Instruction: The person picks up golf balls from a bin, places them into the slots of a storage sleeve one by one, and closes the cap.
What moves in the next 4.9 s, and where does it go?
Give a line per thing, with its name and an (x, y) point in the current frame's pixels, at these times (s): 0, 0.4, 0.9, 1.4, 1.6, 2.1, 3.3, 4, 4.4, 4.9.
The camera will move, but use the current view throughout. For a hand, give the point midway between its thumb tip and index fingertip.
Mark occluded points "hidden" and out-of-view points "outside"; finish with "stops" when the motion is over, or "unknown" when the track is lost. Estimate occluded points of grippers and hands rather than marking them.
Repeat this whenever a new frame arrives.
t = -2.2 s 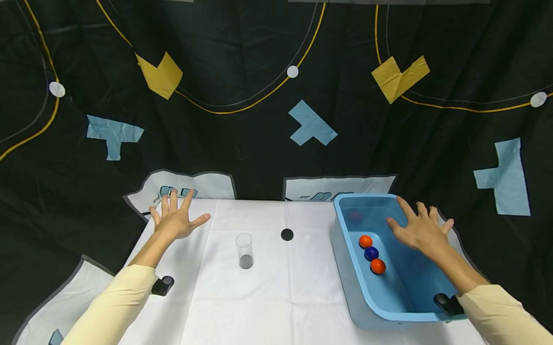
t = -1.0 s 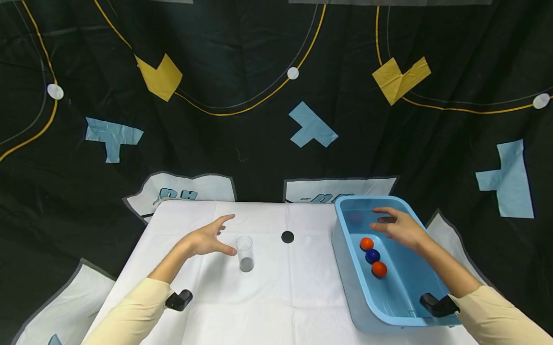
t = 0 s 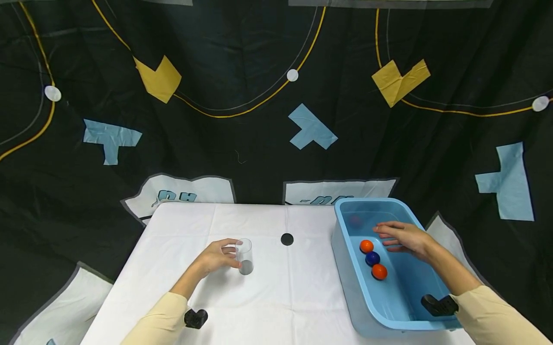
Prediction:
clear plastic ball sleeve: (245, 256) (245, 256) (245, 254) (249, 247) (251, 245) (256, 247) (251, 250) (250, 251) (250, 252) (255, 248)
orange golf ball: (379, 272) (379, 272) (379, 272) (379, 272) (379, 272) (379, 272) (379, 272) (378, 272) (381, 274) (378, 260)
left hand: (242, 255) (245, 255) (249, 250) (254, 242) (257, 240) (261, 241) (257, 246) (257, 247) (257, 247) (262, 243)
right hand: (379, 228) (381, 229) (381, 230) (379, 225) (379, 225) (382, 238) (382, 262) (379, 267) (381, 270) (377, 255)

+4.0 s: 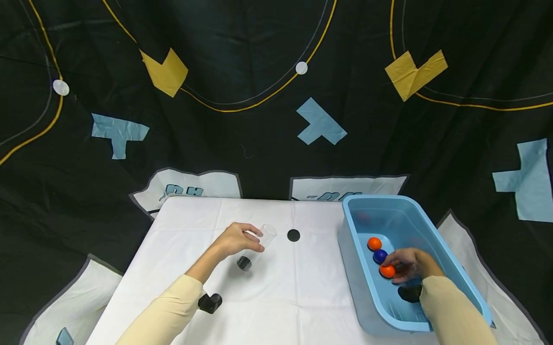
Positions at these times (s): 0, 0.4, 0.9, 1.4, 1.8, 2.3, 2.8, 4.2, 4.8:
clear plastic ball sleeve: (257, 247) (256, 248) (261, 245) (264, 245) (269, 243) (278, 242) (282, 241) (275, 240) (273, 241)
orange golf ball: (387, 271) (390, 273) (387, 260) (374, 231) (352, 220) (320, 220) (308, 224) (264, 250) (262, 251)
left hand: (264, 243) (264, 243) (269, 239) (273, 242) (279, 239) (288, 239) (292, 238) (284, 235) (283, 237)
right hand: (388, 266) (390, 269) (385, 254) (372, 224) (351, 215) (318, 215) (306, 220) (346, 207) (386, 226)

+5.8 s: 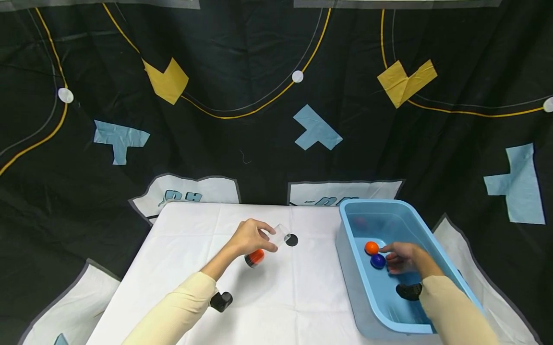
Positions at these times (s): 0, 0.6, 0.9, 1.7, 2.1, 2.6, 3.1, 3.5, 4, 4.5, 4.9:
clear plastic ball sleeve: (267, 246) (266, 246) (267, 245) (267, 246) (266, 245) (268, 246) (273, 245) (279, 245) (283, 244) stops
orange golf ball: (257, 256) (255, 256) (257, 255) (257, 255) (256, 254) (258, 254) (262, 253) (268, 253) (271, 253) stops
blue golf ball: (378, 262) (378, 262) (378, 262) (379, 262) (379, 259) (381, 240) (366, 220) (343, 213) (315, 223) (307, 228) (303, 231)
left hand: (277, 243) (277, 242) (277, 243) (278, 243) (277, 242) (278, 242) (283, 241) (289, 241) (293, 241) stops
right hand: (385, 253) (383, 255) (380, 255) (381, 257) (382, 253) (383, 235) (367, 211) (343, 207) (313, 218) (304, 223) (304, 225)

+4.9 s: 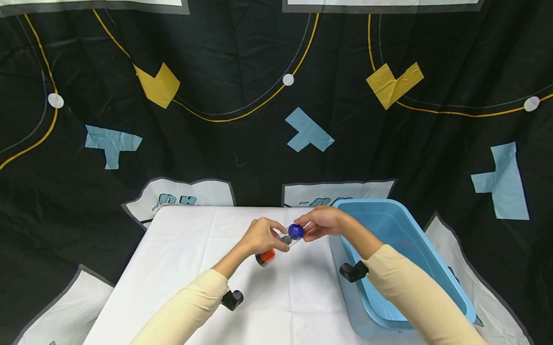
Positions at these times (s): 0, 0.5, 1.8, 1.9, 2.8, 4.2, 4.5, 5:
clear plastic ball sleeve: (278, 245) (271, 246) (261, 247) stops
orange golf ball: (267, 255) (261, 257) (250, 256) stops
blue golf ball: (296, 232) (272, 244) (261, 245) stops
left hand: (289, 242) (282, 243) (271, 242) stops
right hand: (297, 226) (323, 208) (376, 245) (377, 246) (371, 245) (368, 247) (367, 246) (368, 241)

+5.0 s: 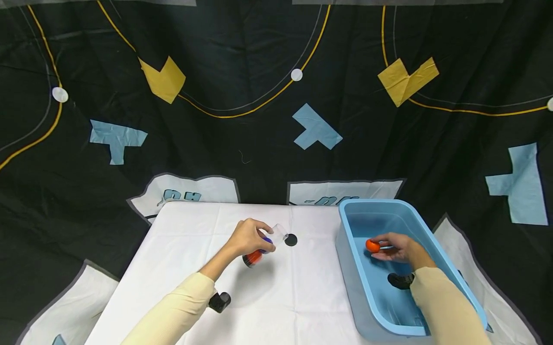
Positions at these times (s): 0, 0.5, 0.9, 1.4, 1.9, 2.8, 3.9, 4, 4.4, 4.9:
clear plastic ball sleeve: (264, 245) (266, 246) (269, 246) (273, 245) (280, 245) (283, 245) (267, 246) (264, 246) (252, 249) (248, 249)
orange golf ball: (254, 256) (255, 256) (258, 256) (261, 255) (269, 254) (271, 255) (256, 256) (253, 257) (242, 258) (238, 260)
blue golf ball: (265, 243) (267, 243) (270, 243) (273, 243) (281, 243) (284, 242) (268, 243) (265, 243) (253, 245) (249, 246)
orange golf ball: (372, 246) (380, 235) (379, 223) (356, 212) (325, 221) (303, 230) (278, 235) (276, 236) (263, 237) (259, 239)
left hand: (275, 241) (277, 242) (279, 243) (282, 242) (290, 242) (293, 242) (278, 242) (274, 242) (263, 243) (259, 244)
right hand: (375, 242) (381, 231) (379, 219) (356, 210) (323, 218) (302, 227) (303, 224) (302, 224) (295, 224) (296, 232)

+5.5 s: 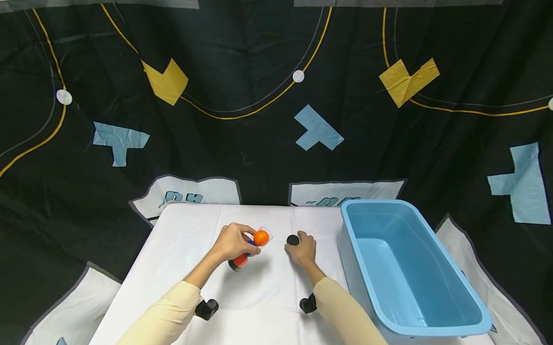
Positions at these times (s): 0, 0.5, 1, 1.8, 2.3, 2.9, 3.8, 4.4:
clear plastic ball sleeve: (250, 249) (248, 248) (254, 250) (267, 249) (270, 251) (277, 251) (285, 257) (285, 262)
orange golf ball: (240, 260) (239, 258) (244, 260) (257, 259) (261, 261) (268, 260) (277, 267) (278, 273)
blue golf ball: (251, 245) (249, 245) (255, 246) (268, 246) (272, 247) (278, 247) (286, 253) (285, 258)
orange golf ball: (261, 238) (259, 236) (264, 238) (277, 239) (282, 240) (289, 241) (293, 248) (292, 254)
round black cap: (293, 241) (292, 242) (297, 228) (298, 233) (300, 233) (302, 231) (302, 241) (299, 246)
left hand: (260, 243) (259, 242) (265, 245) (277, 245) (281, 246) (289, 246) (295, 254) (294, 260)
right hand: (294, 239) (294, 243) (298, 229) (298, 236) (299, 236) (299, 234) (298, 245) (296, 250)

